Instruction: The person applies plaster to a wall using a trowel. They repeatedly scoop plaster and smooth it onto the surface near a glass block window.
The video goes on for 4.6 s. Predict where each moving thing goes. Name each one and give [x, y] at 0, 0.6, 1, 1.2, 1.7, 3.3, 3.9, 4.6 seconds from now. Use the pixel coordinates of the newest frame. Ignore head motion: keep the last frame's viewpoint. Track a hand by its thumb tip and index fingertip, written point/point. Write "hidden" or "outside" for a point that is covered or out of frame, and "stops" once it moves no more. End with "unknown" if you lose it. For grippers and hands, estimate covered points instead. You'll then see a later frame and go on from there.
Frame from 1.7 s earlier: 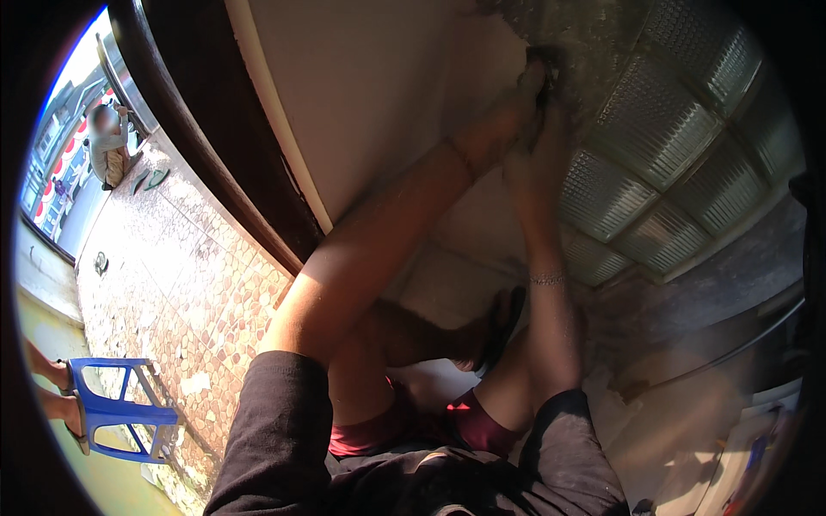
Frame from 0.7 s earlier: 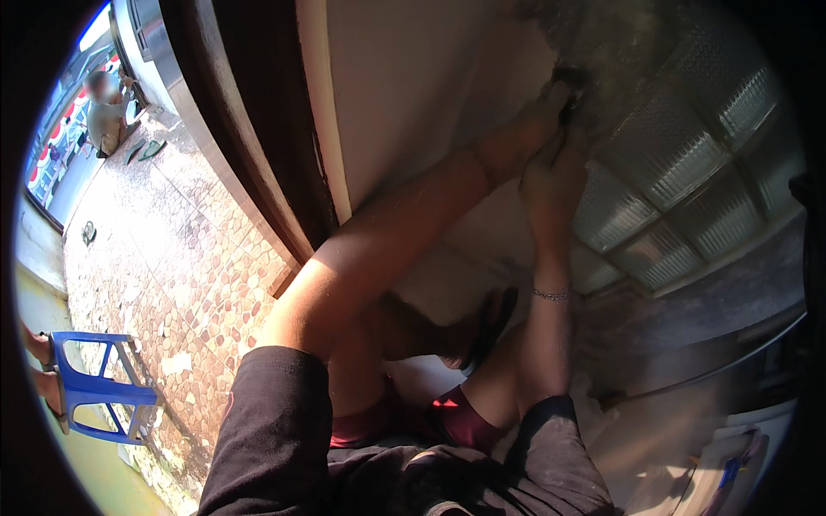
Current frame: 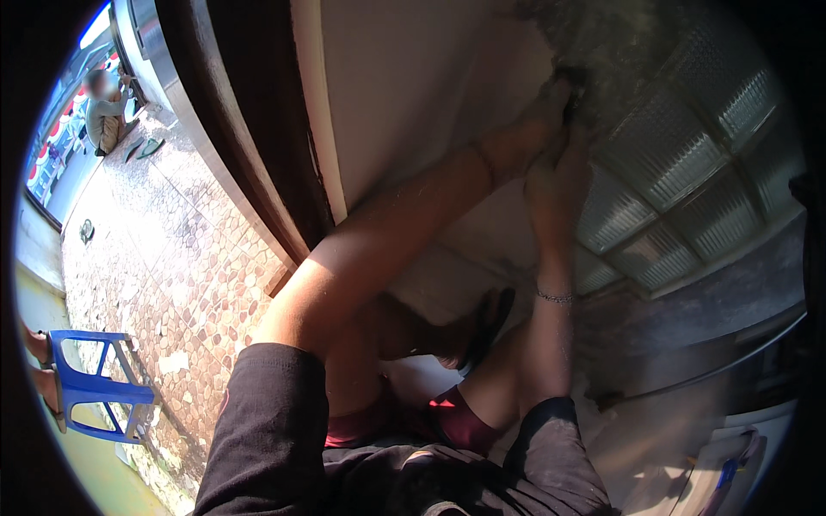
putty knife with yellow and black handle: [568, 112] [562, 81] [569, 112] [567, 110] [562, 121] [545, 133] [545, 128] [554, 115]
left hand: [561, 78]/[572, 97] [558, 50]/[578, 79] [569, 88]/[576, 90] [562, 85]/[566, 102] [567, 102]/[566, 109] [545, 94]/[539, 117] [549, 95]/[544, 116] [556, 82]/[544, 94]
right hand: [551, 130]/[563, 109] [551, 101]/[558, 94] [554, 137]/[567, 117] [553, 128]/[566, 107] [557, 143]/[557, 129] [532, 152]/[551, 125] [530, 152]/[547, 124] [534, 143]/[551, 117]

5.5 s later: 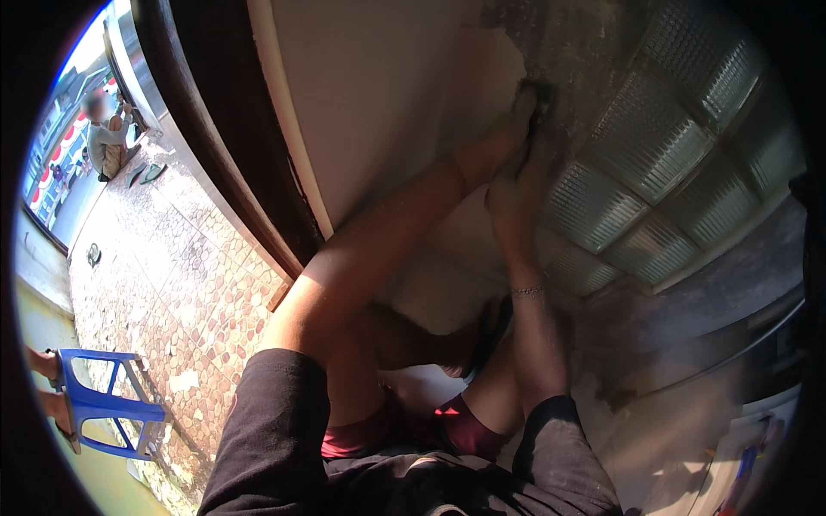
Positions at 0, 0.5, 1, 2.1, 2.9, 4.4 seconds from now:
putty knife with yellow and black handle: [533, 125] [533, 120] [538, 101] [630, 289] [612, 280] [612, 309]
left hand: [526, 89]/[533, 113] [530, 85]/[533, 99] [533, 71]/[544, 85] [516, 156]/[509, 104] [500, 209]/[503, 163] [529, 260]/[553, 240]
right hand: [520, 145]/[531, 121] [520, 142]/[532, 117] [525, 128]/[542, 101] [634, 303]/[639, 289] [616, 293]/[624, 279] [620, 315]/[627, 309]

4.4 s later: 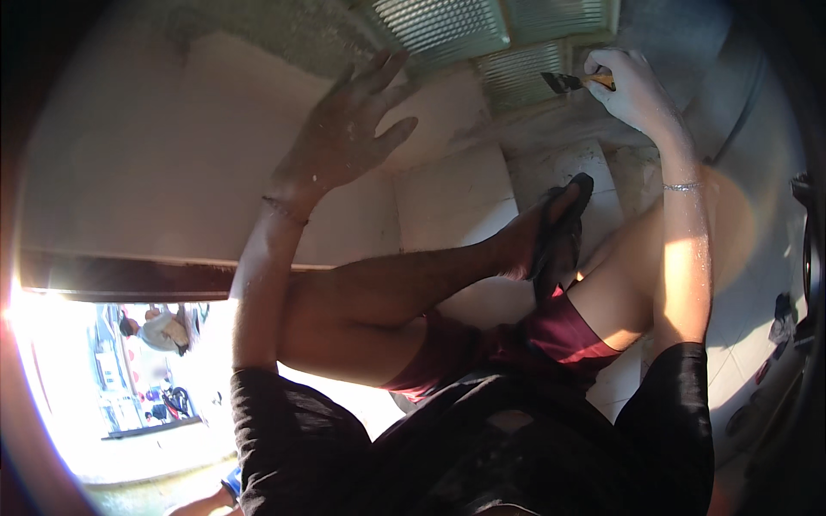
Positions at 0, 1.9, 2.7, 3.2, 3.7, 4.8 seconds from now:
putty knife with yellow and black handle: [578, 81] [485, 251] [521, 179] [512, 187] [506, 202] [425, 209]
left hand: [405, 118]/[410, 79] [233, 156]/[211, 154] [235, 151]/[222, 145] [229, 161]/[210, 149] [229, 155]/[209, 148] [234, 160]/[213, 158]
right hand: [593, 81]/[594, 69] [488, 248]/[482, 242] [523, 182]/[520, 178] [516, 183]/[515, 178] [512, 197]/[512, 192] [424, 206]/[428, 203]

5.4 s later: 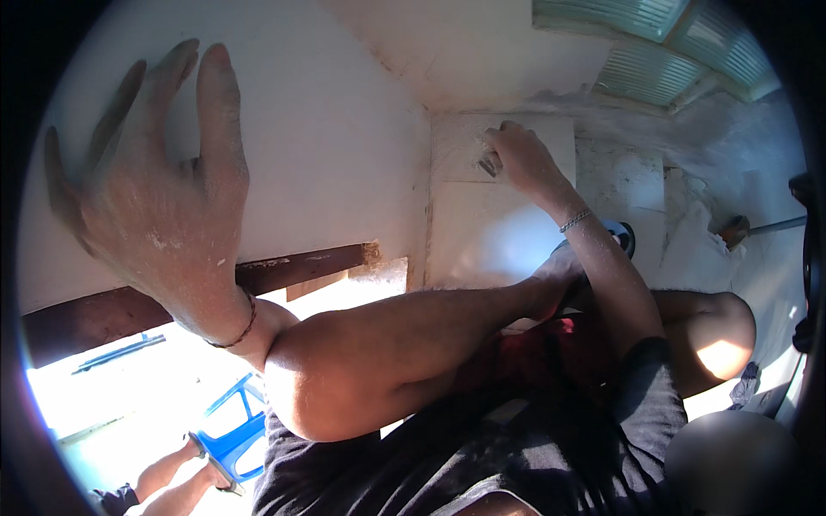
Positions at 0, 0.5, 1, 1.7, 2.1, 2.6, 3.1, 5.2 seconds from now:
putty knife with yellow and black handle: [494, 155] hidden hidden [487, 209] [477, 199] [498, 128] [499, 71] [685, 155]
left hand: [215, 66]/[183, 65] [226, 70]/[192, 68] [225, 68]/[190, 68] [222, 66]/[189, 67] [230, 68]/[193, 68] [234, 47]/[200, 45] [445, 161]/[438, 146] [479, 127]/[453, 125]
right hand: [496, 147]/[498, 147] [477, 152]/[480, 143] [507, 156]/[509, 149] [488, 206]/[491, 202] [474, 193]/[480, 191] [499, 120]/[504, 117] [510, 50]/[514, 46] [695, 154]/[694, 146]

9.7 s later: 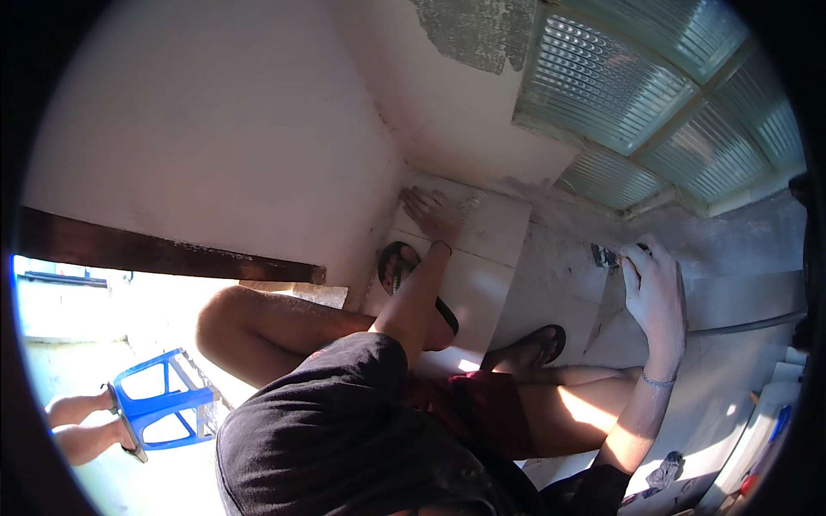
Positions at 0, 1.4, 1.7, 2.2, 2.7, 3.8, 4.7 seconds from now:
putty knife with yellow and black handle: [618, 259] [626, 268] [626, 268] [627, 274] [630, 272] [630, 272] [633, 223]
left hand: [436, 195]/[415, 188] [477, 210]/[455, 196] [513, 225]/[508, 201] [470, 227]/[444, 216] [525, 240]/[515, 218] [439, 177]/[413, 167] [548, 223]/[552, 210]
right hand: [631, 261]/[630, 254] [637, 270]/[637, 263] [637, 271]/[638, 265] [639, 277]/[640, 273] [643, 276]/[644, 272] [641, 273]/[641, 269] [644, 224]/[644, 215]

